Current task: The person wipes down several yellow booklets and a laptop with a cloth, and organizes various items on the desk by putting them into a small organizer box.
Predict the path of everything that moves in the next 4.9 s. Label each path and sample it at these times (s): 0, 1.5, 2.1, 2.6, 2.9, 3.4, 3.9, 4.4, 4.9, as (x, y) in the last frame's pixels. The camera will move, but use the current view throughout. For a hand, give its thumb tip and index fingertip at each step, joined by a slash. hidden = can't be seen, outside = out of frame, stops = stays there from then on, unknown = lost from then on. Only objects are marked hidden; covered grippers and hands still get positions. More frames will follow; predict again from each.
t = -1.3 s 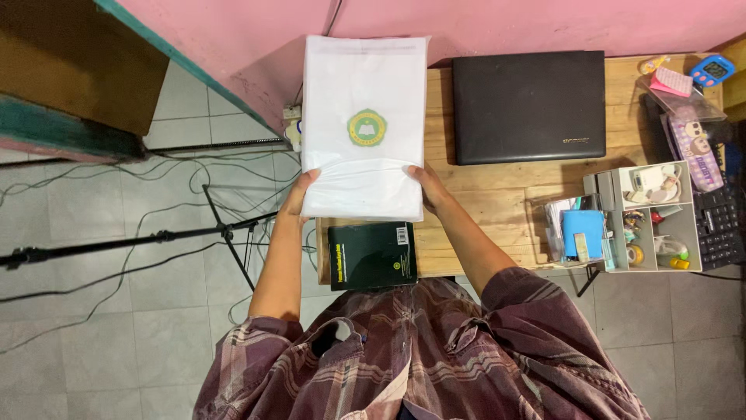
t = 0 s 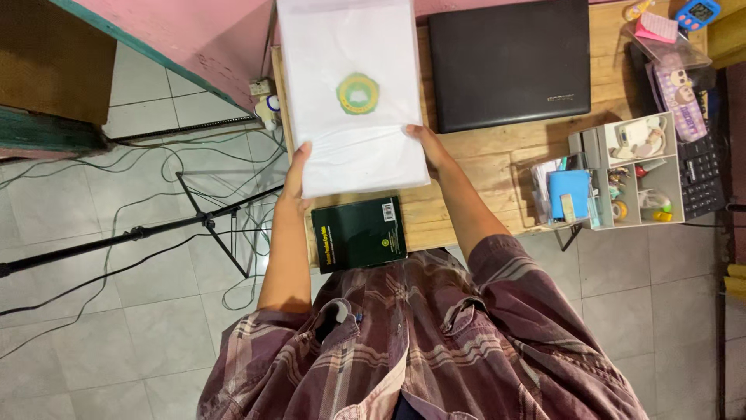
plastic-wrapped white paper pack with green logo: (354, 93) (207, 111) stops
clear plastic box with blue cards: (559, 192) (454, 206) (445, 205) (383, 213) (335, 215) (327, 215) (297, 205) stops
grey compartment organizer box: (633, 171) (633, 171) (526, 183) (488, 190) (428, 190) (392, 191) (350, 191) (350, 189) (368, 188)
grey-beige cleaning cloth: hidden hidden (565, 182) (536, 178) (481, 168) (442, 176) (401, 182) (399, 181) (438, 179)
left hand: (305, 147)/(317, 145) (450, 243)/(444, 224) (439, 212)/(429, 214) (370, 222)/(366, 226) (323, 226)/(318, 225) (321, 201)/(309, 203) (405, 239)/(402, 233) (411, 230)/(394, 228) (406, 235)/(402, 237)
right hand: (409, 131)/(403, 129) (475, 227)/(479, 219) (558, 192)/(573, 183) (530, 191)/(527, 188) (469, 185)/(466, 182) (426, 198)/(432, 186) (438, 200)/(443, 203) (421, 186)/(425, 178) (463, 168)/(468, 170)

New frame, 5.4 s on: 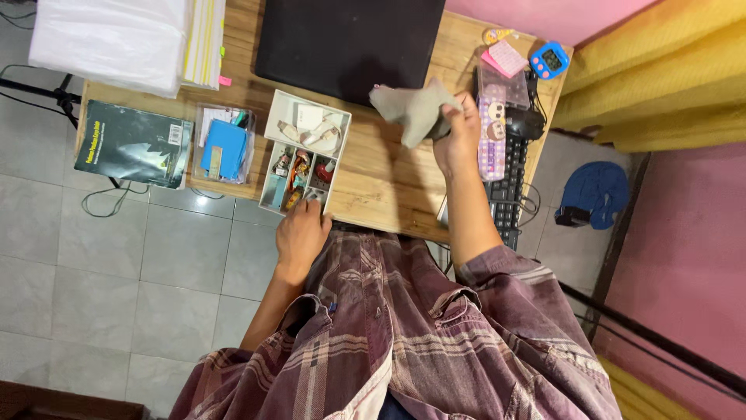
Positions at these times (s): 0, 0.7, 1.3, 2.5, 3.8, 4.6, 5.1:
grey-beige cleaning cloth: (413, 110) (361, 54) outside outside (299, 22) (443, 73) (437, 84)
black Lenovo laptop: (347, 42) (347, 42) (347, 42) (347, 42) (347, 42) (367, 20) (364, 22)
left hand: (329, 215)/(315, 212) (287, 75)/(285, 59) (286, 61)/(288, 60) (283, 57)/(280, 53) (267, 55)/(275, 61) (292, 47)/(278, 50) (271, 24)/(271, 35)
right hand: (447, 109)/(453, 111) (361, 81)/(349, 49) outside (394, 9)/outside (295, 67)/(279, 27) (423, 101)/(441, 76) (435, 77)/(442, 60)

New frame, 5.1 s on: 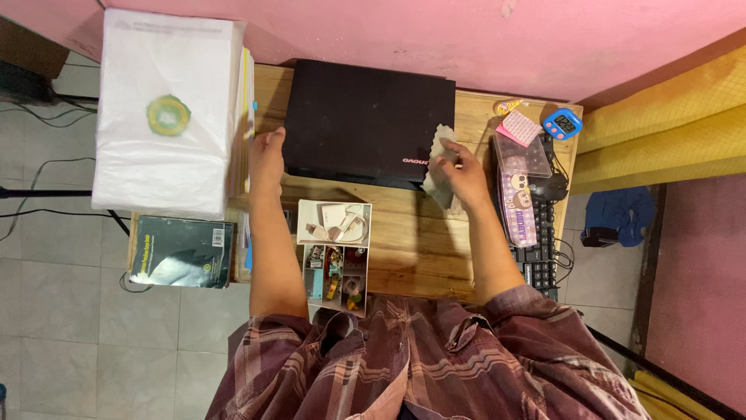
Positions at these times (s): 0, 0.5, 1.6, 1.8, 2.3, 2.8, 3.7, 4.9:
grey-beige cleaning cloth: (441, 166) (453, 127) (468, 77) (472, 58) (476, 28) (483, 45) (333, 136) (351, 62)
black Lenovo laptop: (368, 124) (366, 112) (367, 107) (369, 106) stops
left hand: (280, 130)/(279, 135) (266, 86)/(265, 90) (286, 115)/(282, 123) (289, 121)/(283, 132) (290, 123)/(288, 132) (289, 128)/(288, 135) (282, 148)/(289, 150) (291, 137)/(293, 147)
right hand: (439, 161)/(443, 143) (442, 151)/(452, 115) (457, 78)/(471, 64) (462, 52)/(478, 49) (467, 12)/(495, 31) (479, 30)/(503, 41) (350, 178)/(331, 152) (349, 101)/(350, 66)

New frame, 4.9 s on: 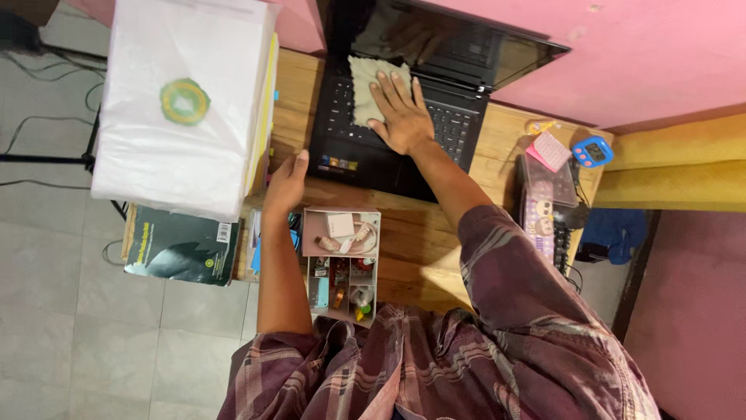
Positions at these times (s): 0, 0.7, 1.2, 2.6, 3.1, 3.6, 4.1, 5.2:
grey-beige cleaning cloth: (378, 90) (415, 173) (329, 118) (470, 131) (455, 266) (479, 307) stops
small yellow correction tape: (541, 126) (541, 126) (541, 126) (541, 126) (541, 126) (541, 126) hidden (356, 240)
left hand: (303, 154)/(302, 160) (302, 147)/(299, 149) (296, 151)/(301, 153) (306, 166)/(293, 166) (299, 193)/(285, 178) (422, 305)/(426, 284) (428, 309)/(425, 289) (345, 309)/(341, 306)
right hand: (368, 121)/(372, 82) (402, 202)/(407, 168) (329, 151)/(322, 113) (438, 133)/(467, 107) (423, 257)/(443, 232) (531, 141)/(542, 125) (521, 119)/(526, 117) (353, 245)/(368, 238)

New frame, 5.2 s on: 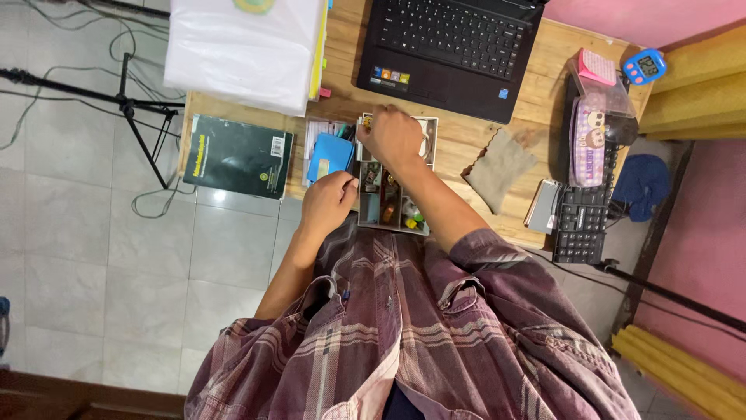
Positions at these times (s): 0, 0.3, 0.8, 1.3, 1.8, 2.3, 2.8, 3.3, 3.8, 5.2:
small yellow correction tape: (366, 121) (373, 132) (381, 178) hidden hidden hidden hidden hidden hidden hidden
pink sticky note pad: (597, 68) (597, 68) (597, 68) (597, 68) (576, 54) (559, 43) (533, 22) outside (359, 117) (288, 158)
clear plastic box lid: (600, 93) (600, 93) (600, 93) (600, 93) (600, 93) (600, 93) (600, 93) (600, 93) (600, 93) (575, 84)
left hand: (356, 181)/(351, 182) (353, 185)/(349, 186) (355, 199)/(348, 200) (349, 206)/(340, 206) (349, 203)/(342, 201) (381, 182)/(374, 183) (392, 174)/(385, 177) (396, 170)/(391, 171) (345, 170)/(337, 173) (365, 173)/(363, 169)
right hand: (363, 127)/(379, 120) (365, 133)/(386, 134) (377, 180)/(385, 175) (373, 185)/(377, 184) (393, 170)/(395, 167) (535, 60)/(564, 60) (520, 36)/(544, 26) (550, 3)/(556, 7) (378, 124)/(374, 115) (532, 99)/(578, 93)

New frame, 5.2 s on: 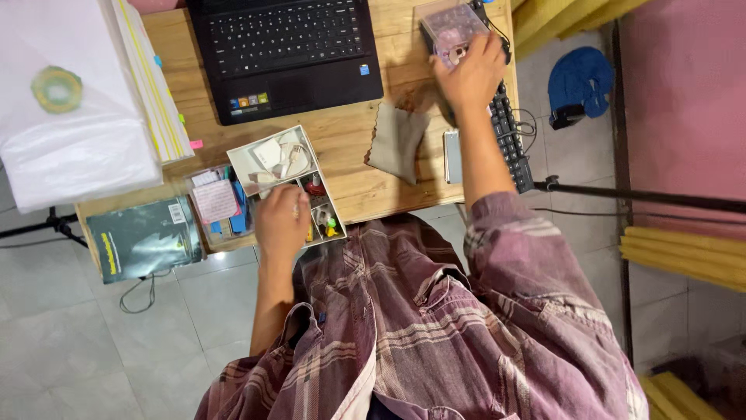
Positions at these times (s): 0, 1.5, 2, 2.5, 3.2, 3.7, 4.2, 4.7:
clear plastic box with blue cards: (221, 204) (221, 204) (221, 204) (221, 204) (221, 204) (221, 204) (236, 213) (239, 204)
clear plastic box lid: (456, 34) (237, 212) (251, 200) (257, 203) (260, 200) (262, 197) (259, 196) (261, 188)
left hand: (304, 196)/(301, 193) (220, 217)/(218, 209) (225, 203)/(230, 201) (234, 203)/(229, 195) (236, 199)/(232, 203) (250, 226)/(246, 217) (259, 236)/(238, 218) (253, 213)/(247, 205)
right hand: (437, 60)/(475, 37) (279, 236)/(278, 220) (297, 238)/(298, 229) (290, 234)/(288, 208) (288, 228)/(295, 213) (288, 238)/(275, 204) (291, 229)/(279, 204) (283, 224)/(276, 197)

